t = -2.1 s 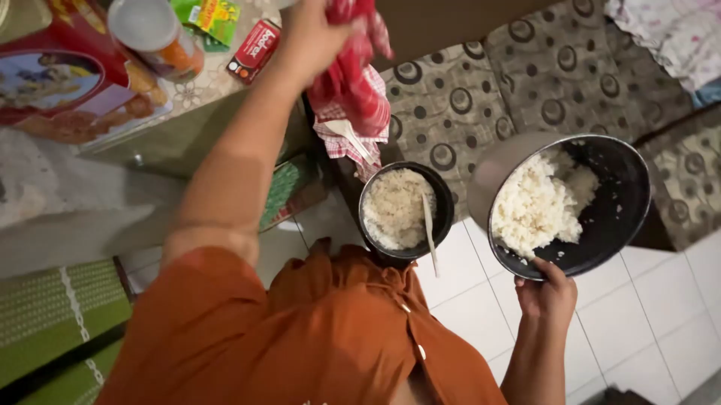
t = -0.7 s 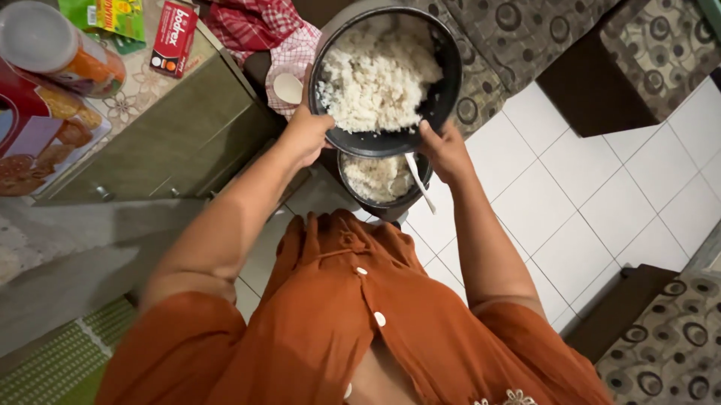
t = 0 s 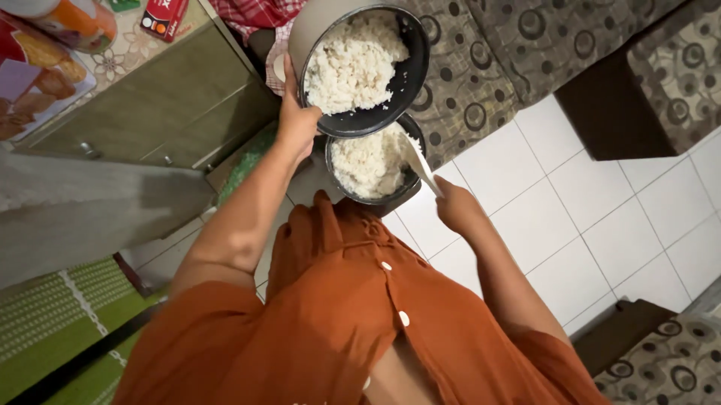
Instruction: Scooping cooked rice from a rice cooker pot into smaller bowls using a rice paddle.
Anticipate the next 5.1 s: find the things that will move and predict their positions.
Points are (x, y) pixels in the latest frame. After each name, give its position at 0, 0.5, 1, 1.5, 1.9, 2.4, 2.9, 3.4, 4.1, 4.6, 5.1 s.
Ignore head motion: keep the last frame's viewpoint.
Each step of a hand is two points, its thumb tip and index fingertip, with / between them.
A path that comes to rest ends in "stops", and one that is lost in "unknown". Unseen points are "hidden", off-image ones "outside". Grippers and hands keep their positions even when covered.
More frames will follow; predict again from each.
silver rice cooker pot with black interior: (360, 65) (372, 58) (390, 52) (393, 61) (396, 61) (402, 78) (403, 79) (404, 98) (411, 79) (409, 71) (406, 73)
long white rice paddle: (421, 166) (415, 98) (397, 114) (404, 119) (416, 124) (400, 153) (393, 112) (391, 125) (402, 143) (407, 158) (380, 110)
left hand: (324, 107)/(287, 53) (327, 97)/(307, 32) (335, 86)/(332, 16) (335, 88)/(338, 18) (336, 90)/(344, 23) (340, 95)/(352, 35) (343, 92)/(356, 27) (346, 107)/(358, 55) (355, 96)/(361, 44) (349, 91)/(356, 37) (349, 90)/(355, 37)
right hand: (441, 199)/(437, 174) (424, 147)/(432, 123) (390, 149)/(406, 134) (406, 178)/(416, 147) (408, 163)/(424, 141) (397, 197)/(408, 171) (405, 161)/(406, 122) (422, 171)/(409, 135) (441, 200)/(426, 161) (436, 213)/(426, 179) (410, 165)/(399, 125)

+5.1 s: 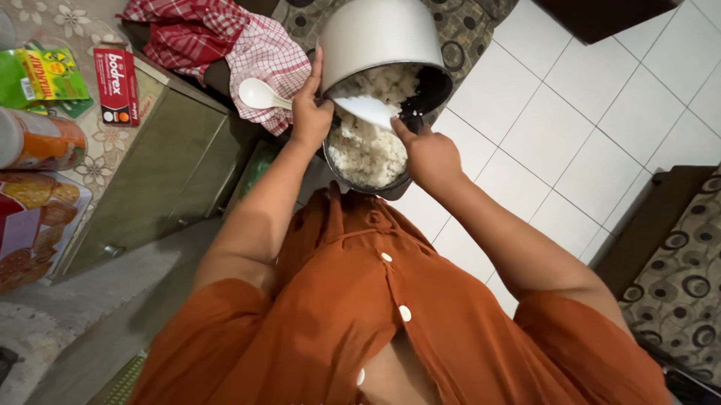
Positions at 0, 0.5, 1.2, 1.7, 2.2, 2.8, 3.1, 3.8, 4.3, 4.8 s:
silver rice cooker pot with black interior: (383, 61) (380, 64) (382, 66) (377, 60) (374, 54) (380, 62) (382, 62) (370, 55) (369, 54) (383, 65)
long white rice paddle: (373, 111) (403, 138) (409, 157) (410, 152) (414, 135) (399, 98) (402, 111) (417, 93) (411, 83) (400, 116)
left hand: (332, 100)/(320, 48) (326, 107)/(313, 53) (330, 105)/(318, 55) (325, 102)/(309, 50) (323, 100)/(305, 46) (331, 104)/(320, 52) (329, 102)/(316, 53) (320, 102)/(301, 49) (323, 106)/(301, 50) (329, 104)/(318, 51)
right hand: (421, 151)/(396, 117) (453, 175)/(426, 144) (456, 193)/(430, 164) (450, 179)/(432, 156) (458, 174)/(441, 148) (427, 122)/(413, 99) (443, 145)/(419, 113) (451, 144)/(442, 114) (423, 133)/(424, 97) (433, 174)/(424, 135)

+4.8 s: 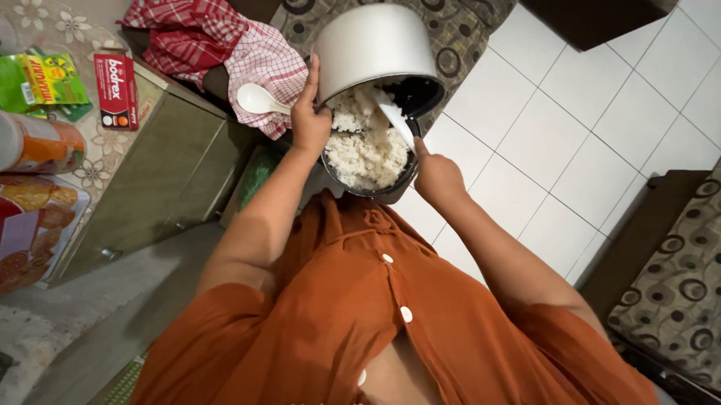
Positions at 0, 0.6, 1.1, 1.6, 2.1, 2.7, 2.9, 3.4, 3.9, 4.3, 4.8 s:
long white rice paddle: (395, 118) (391, 99) (389, 118) (410, 151) (391, 109) (388, 124) (397, 140) (414, 147) (394, 155) (383, 155) (394, 153)
left hand: (325, 106)/(313, 54) (324, 101)/(310, 50) (326, 109)/(315, 60) (324, 107)/(314, 57) (327, 106)/(317, 56) (323, 112)/(314, 61) (335, 106)/(316, 63) (319, 107)/(304, 57) stops
right hand: (428, 175)/(419, 136) (425, 142)/(407, 105) (434, 156)/(410, 123) (460, 194)/(438, 161) (418, 134)/(401, 110) (440, 151)/(416, 124) (450, 177)/(427, 146) (459, 190)/(441, 161) (439, 192)/(422, 165) (412, 185)/(408, 166) (421, 186)/(419, 168)

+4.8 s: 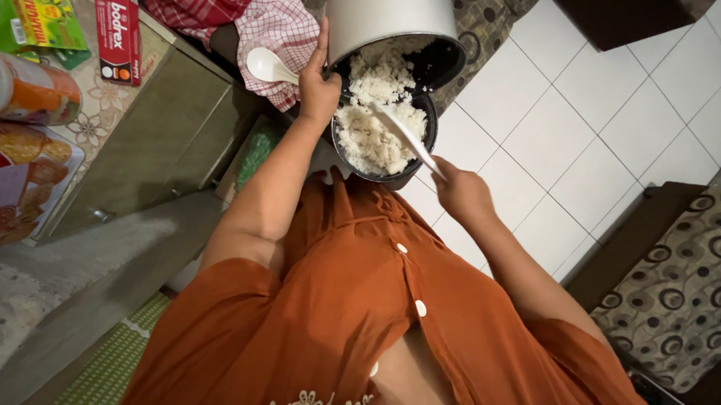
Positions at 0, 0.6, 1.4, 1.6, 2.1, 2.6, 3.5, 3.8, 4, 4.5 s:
silver rice cooker pot with black interior: (394, 38) (393, 39) (388, 36) (389, 37) (390, 34) (389, 33) (389, 33) (387, 30) (384, 29) (380, 29)
long white rice paddle: (410, 138) (431, 132) (421, 136) stops
left hand: (334, 75)/(323, 20) (332, 74)/(319, 18) (329, 75)/(315, 20) (328, 76)/(315, 19) (329, 74)/(317, 17) (329, 74)/(315, 16) (329, 73)/(314, 16) (327, 74)/(314, 17) (326, 74)/(312, 15) (325, 73)/(307, 14)
right hand: (435, 175)/(434, 156) (458, 172)/(457, 153) (372, 120)/(372, 113) (365, 120)/(367, 113) (364, 118)/(367, 113) (367, 119)/(368, 116) (364, 121)/(368, 117) (384, 120)/(387, 121) (450, 126)/(448, 127) (440, 162)/(455, 148)

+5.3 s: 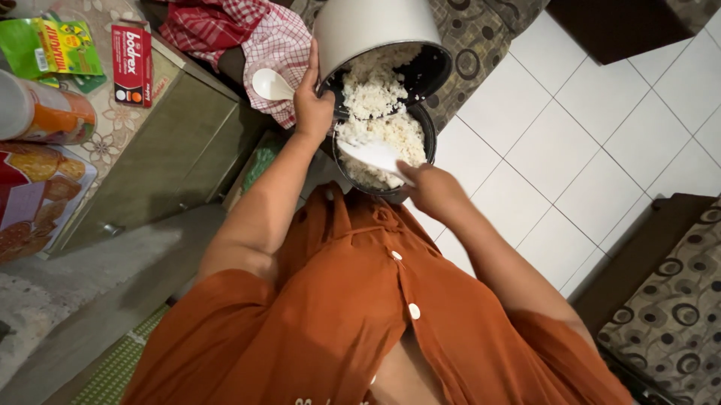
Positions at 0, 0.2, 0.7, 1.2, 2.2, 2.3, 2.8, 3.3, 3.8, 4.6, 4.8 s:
silver rice cooker pot with black interior: (381, 49) (381, 50) (382, 47) (390, 67) (382, 56) (379, 57) (379, 57) (374, 53) (370, 49) (368, 46) (363, 46)
long white rice paddle: (379, 159) (381, 157) (415, 139) (405, 99) (424, 160) (426, 161) (407, 169) (422, 155) (413, 159) (400, 43) (396, 44)
left hand: (328, 93)/(311, 38) (328, 93)/(311, 40) (329, 96)/(312, 41) (332, 104)/(327, 50) (326, 98)/(312, 45) (324, 98)/(310, 45) (326, 99)/(309, 48) (324, 96)/(303, 45) (322, 92)/(297, 38) (325, 89)/(299, 31) (321, 85)/(295, 31)
right hand: (405, 190)/(399, 164) (410, 191)/(399, 158) (439, 179)/(438, 151) (411, 121)/(413, 105) (444, 199)/(444, 170) (447, 201)/(448, 173) (426, 201)/(427, 175) (439, 196)/(440, 174) (433, 195)/(435, 171) (405, 87)/(418, 55) (402, 84)/(415, 58)

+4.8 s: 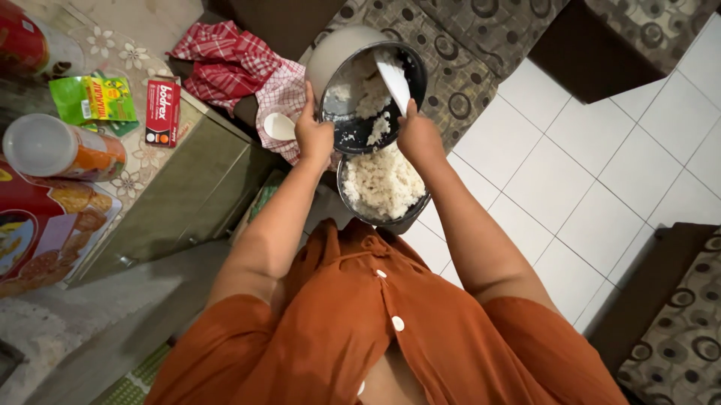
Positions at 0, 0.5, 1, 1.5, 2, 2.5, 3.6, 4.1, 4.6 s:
silver rice cooker pot with black interior: (366, 89) (368, 82) (378, 91) (389, 97) (389, 98) (392, 106) (388, 96) (377, 87) (388, 95)
long white rice paddle: (395, 87) (382, 110) (404, 86) (367, 118) (396, 130) (394, 137) (411, 191) (429, 163) (421, 95)
left hand: (329, 122)/(307, 77) (333, 123)/(309, 78) (337, 124)/(318, 79) (342, 134)/(335, 95) (344, 136)/(329, 87) (344, 141)/(335, 93) (343, 134)/(331, 87) (338, 126)/(316, 81) (344, 129)/(332, 80)
right hand: (402, 120)/(412, 98) (388, 146)/(392, 139) (412, 126)/(420, 103) (386, 147)/(386, 135) (420, 156)/(421, 148) (409, 157)/(410, 147) (438, 211)/(435, 194) (457, 202)/(455, 182) (426, 130)/(437, 103)

